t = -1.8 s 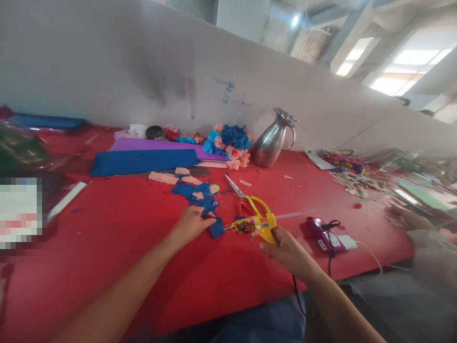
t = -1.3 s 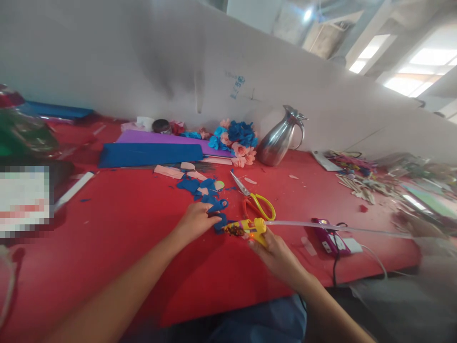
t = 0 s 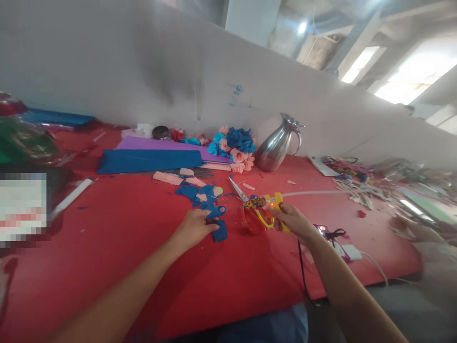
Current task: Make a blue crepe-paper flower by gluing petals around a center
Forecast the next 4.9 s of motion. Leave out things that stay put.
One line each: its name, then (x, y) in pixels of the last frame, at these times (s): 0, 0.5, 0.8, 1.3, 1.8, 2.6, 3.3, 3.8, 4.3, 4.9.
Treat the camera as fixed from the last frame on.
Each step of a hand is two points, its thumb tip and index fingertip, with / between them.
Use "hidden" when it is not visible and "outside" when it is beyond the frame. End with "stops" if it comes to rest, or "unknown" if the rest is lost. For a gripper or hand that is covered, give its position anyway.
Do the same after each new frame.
blue crepe-paper flower with pink center: (216, 213) (206, 202) (199, 202) (203, 192) (210, 193) stops
blue crepe-paper petal: hidden hidden (210, 198) (226, 186) (227, 185) (219, 190) (218, 190) (217, 190) (217, 190) (213, 194)
left hand: (217, 226)/(216, 226) (214, 215)/(212, 210) (210, 210)/(206, 204) (201, 193)/(205, 199) (209, 201)/(209, 201) (212, 205)/(209, 207) stops
right hand: (265, 208)/(271, 218) (244, 198)/(240, 198) (216, 204)/(212, 208) (231, 183)/(227, 186) (233, 182)/(229, 185) (224, 186)/(218, 193) (222, 187)/(219, 196) (222, 187)/(216, 195) (221, 190)/(213, 193) (215, 202)/(208, 196)

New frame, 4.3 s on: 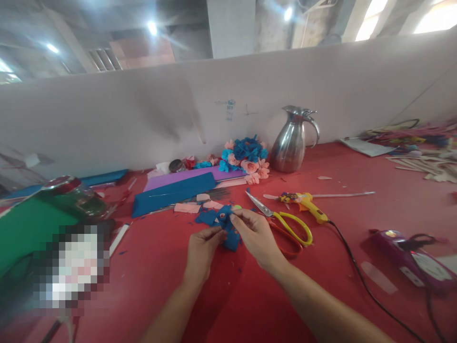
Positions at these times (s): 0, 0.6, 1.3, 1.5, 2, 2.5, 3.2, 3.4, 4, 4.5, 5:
blue crepe-paper petal: (227, 216) (227, 219) (226, 221) (227, 222) (229, 223) (228, 225) hidden hidden hidden hidden hidden
right hand: (231, 216)/(225, 221) (230, 229)/(221, 225) (228, 232)/(222, 229) (227, 233)/(222, 229) (226, 231)/(224, 231) (233, 218)/(233, 209) (225, 232)/(220, 226) (225, 233)/(222, 226) (231, 230)/(224, 224) (226, 234)/(224, 227) (229, 236)/(221, 234)

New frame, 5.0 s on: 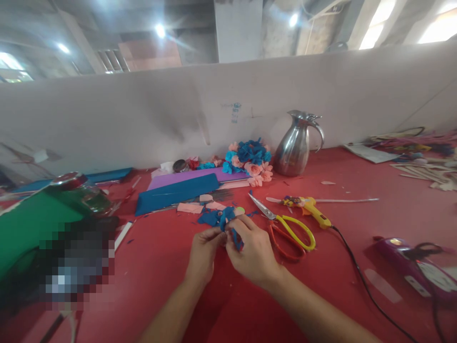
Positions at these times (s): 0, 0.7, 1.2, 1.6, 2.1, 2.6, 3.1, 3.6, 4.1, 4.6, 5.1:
left hand: (232, 234)/(232, 233) (226, 236)/(232, 233) (226, 235)/(233, 235) (224, 236)/(228, 230) (227, 233)/(229, 233) (231, 234)/(233, 229) (232, 231)/(234, 224) (229, 230)/(231, 226) (229, 230)/(231, 225) (228, 230)/(231, 225) (227, 228)/(227, 221)
right hand: (232, 237)/(225, 235) (228, 232)/(226, 228) (227, 235)/(224, 233) (225, 237)/(226, 220) (231, 232)/(227, 229) (229, 230)/(227, 226) (230, 228)/(227, 225) (232, 224)/(232, 223) (235, 224)/(228, 225) (234, 229)/(227, 225) (238, 231)/(230, 231)

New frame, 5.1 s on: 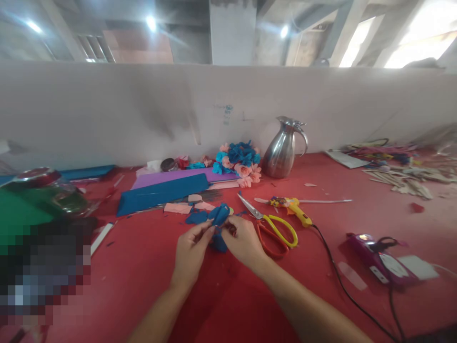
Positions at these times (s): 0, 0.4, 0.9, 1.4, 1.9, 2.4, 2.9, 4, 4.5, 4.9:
yellow hot glue gun: (293, 207) (293, 207) (292, 204) (277, 210) (275, 267) (265, 268) (266, 269) (265, 258) (266, 260) (291, 230)
blue crepe-paper flower with pink center: (220, 215) (210, 211) (213, 213) (229, 238) (235, 251) (236, 250) (236, 251) (234, 255) (234, 255) (230, 231)
left hand: (215, 228)/(216, 221) (207, 222)/(207, 219) (209, 225)/(210, 222) (221, 246)/(219, 245) (226, 257)/(227, 257) (226, 257)/(227, 257) (226, 257)/(228, 257) (226, 257)/(228, 260) (227, 257)/(228, 260) (222, 238)/(222, 238)
right hand: (226, 231)/(219, 231) (265, 202)/(258, 199) (294, 213)/(295, 214) (269, 223)/(271, 218) (273, 284)/(272, 281) (266, 284)/(265, 277) (267, 283)/(266, 277) (264, 271)/(263, 257) (266, 275)/(266, 266) unknown

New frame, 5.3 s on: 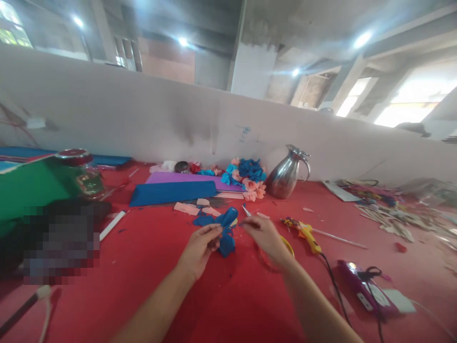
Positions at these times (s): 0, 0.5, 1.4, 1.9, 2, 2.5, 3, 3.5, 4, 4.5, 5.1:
blue crepe-paper flower with pink center: (227, 218) (232, 221) (230, 218) (229, 217) (230, 217) (228, 217) (225, 217) (223, 220) (220, 220) (224, 223) (236, 233)
left hand: (224, 229)/(222, 229) (228, 230)/(226, 232) (227, 229)/(223, 228) (227, 230)/(224, 230) (228, 231)/(225, 231) (223, 227)/(222, 229) (225, 228)/(225, 232) (227, 233)/(228, 229) (225, 230)/(226, 225) (226, 231)/(228, 229) (228, 235)/(237, 231)
right hand: (250, 224)/(245, 225) (229, 229)/(224, 229) (225, 230)/(222, 234) (227, 230)/(228, 234) (228, 229)/(227, 229) (231, 226)/(228, 234) (228, 228)/(225, 233) (226, 230)/(223, 232) (226, 231)/(223, 233) (225, 231)/(223, 237) (227, 236)/(225, 231)

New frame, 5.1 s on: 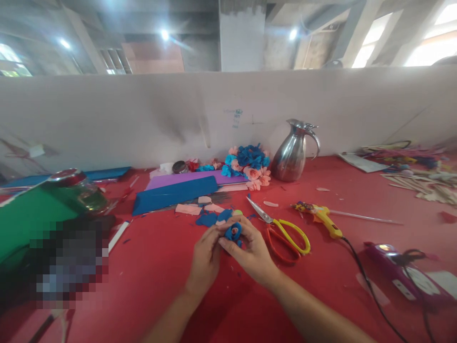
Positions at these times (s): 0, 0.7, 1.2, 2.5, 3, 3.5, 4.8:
blue crepe-paper flower with pink center: (233, 232) (236, 238) (236, 235) (216, 224) (217, 223) (217, 224) (223, 235)
left hand: (226, 235)/(236, 230) (224, 239)/(236, 234) (225, 237)/(236, 234) (225, 231)/(225, 233) (226, 233)/(227, 230) (226, 233)/(227, 231) (229, 237)/(229, 237)
right hand: (222, 239)/(219, 233) (221, 244)/(219, 236) (221, 239)/(220, 236) (221, 238)/(221, 244) (222, 237)/(224, 244) (222, 238)/(222, 245) (227, 244)/(217, 243)

